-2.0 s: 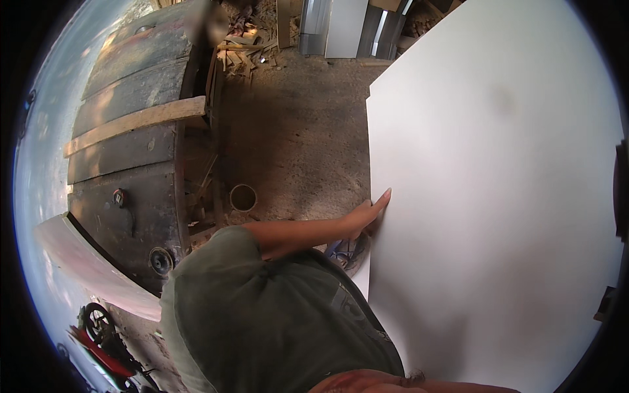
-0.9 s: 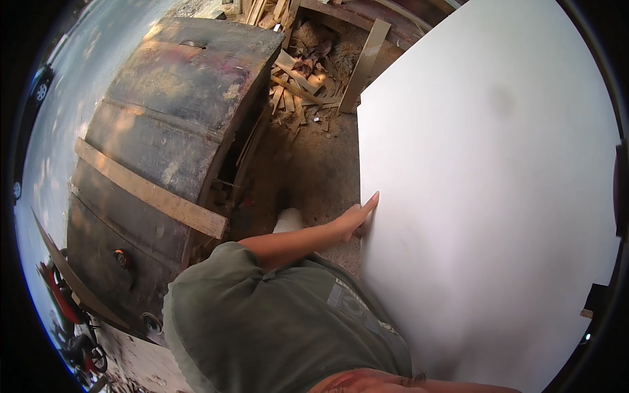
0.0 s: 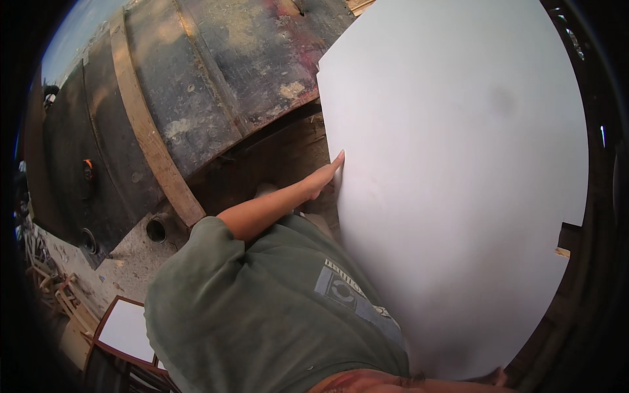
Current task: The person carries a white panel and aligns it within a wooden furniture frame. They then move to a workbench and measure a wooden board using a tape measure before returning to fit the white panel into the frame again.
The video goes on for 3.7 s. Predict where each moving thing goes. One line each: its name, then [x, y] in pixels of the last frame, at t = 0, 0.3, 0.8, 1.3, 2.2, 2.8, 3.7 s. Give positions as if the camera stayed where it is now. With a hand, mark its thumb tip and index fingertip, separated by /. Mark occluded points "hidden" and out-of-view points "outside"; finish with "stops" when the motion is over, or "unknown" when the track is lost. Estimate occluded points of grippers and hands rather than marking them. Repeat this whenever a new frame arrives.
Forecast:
large white notched panel: [457, 182] [461, 161] [466, 148] [469, 158] [379, 203] [342, 191] [363, 249]
left hand: [344, 151]/[339, 163] [271, 140]/[278, 137] [239, 135]/[244, 122] [357, 181]/[383, 170] [272, 227]/[283, 210] [314, 292]/[331, 278] [329, 319]/[323, 303]
right hand: [503, 369]/[490, 376] [528, 335]/[520, 340] [548, 290]/[539, 289] [542, 266]/[539, 269] [470, 195]/[468, 199] [427, 191]/[420, 186] [429, 239]/[422, 237]

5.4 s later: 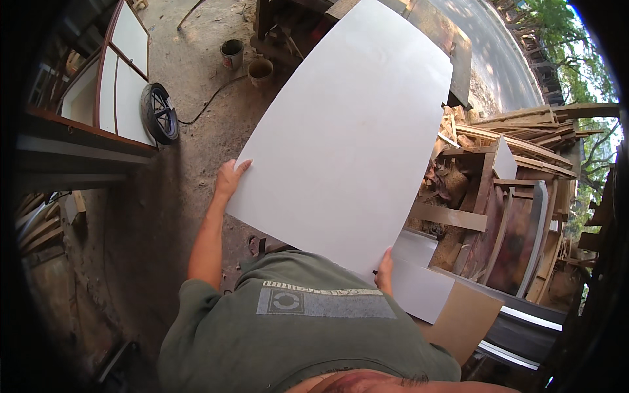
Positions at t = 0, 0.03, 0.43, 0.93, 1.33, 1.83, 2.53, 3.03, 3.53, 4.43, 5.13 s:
large white notched panel: [349, 133] [350, 134] [349, 131] [353, 127] [357, 121] [363, 110] [366, 104] [367, 97] [370, 92] [380, 75] [387, 63]
left hand: [250, 160]/[240, 171] [250, 160]/[240, 171] [252, 155]/[242, 166] [257, 147]/[246, 160] [260, 140]/[250, 152] [267, 128]/[256, 138] [273, 120]/[262, 132] [276, 114]/[267, 125] [282, 106]/[270, 118] [295, 86]/[284, 99] [307, 69]/[296, 82]
right hand: [391, 248]/[377, 247] [391, 248]/[377, 247] [392, 244]/[377, 245] [396, 237]/[380, 240] [398, 232]/[382, 235] [401, 220]/[386, 224] [404, 214]/[389, 219] [405, 209]/[392, 212] [409, 200]/[396, 203] [418, 180]/[404, 187] [427, 160]/[412, 167]

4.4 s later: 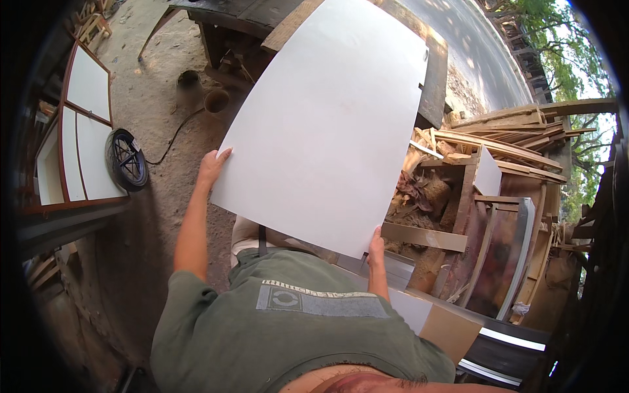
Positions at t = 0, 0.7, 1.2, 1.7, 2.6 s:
large white notched panel: [329, 116] [338, 97] [343, 93] [346, 88] [349, 86]
left hand: [231, 149]/[224, 161] [243, 126]/[234, 139] [246, 117]/[240, 130] [251, 109]/[246, 121] [254, 102]/[247, 116]
right hand: [380, 227]/[367, 231] [389, 206]/[374, 211] [390, 199]/[377, 205] [391, 193]/[377, 201] [393, 186]/[378, 194]

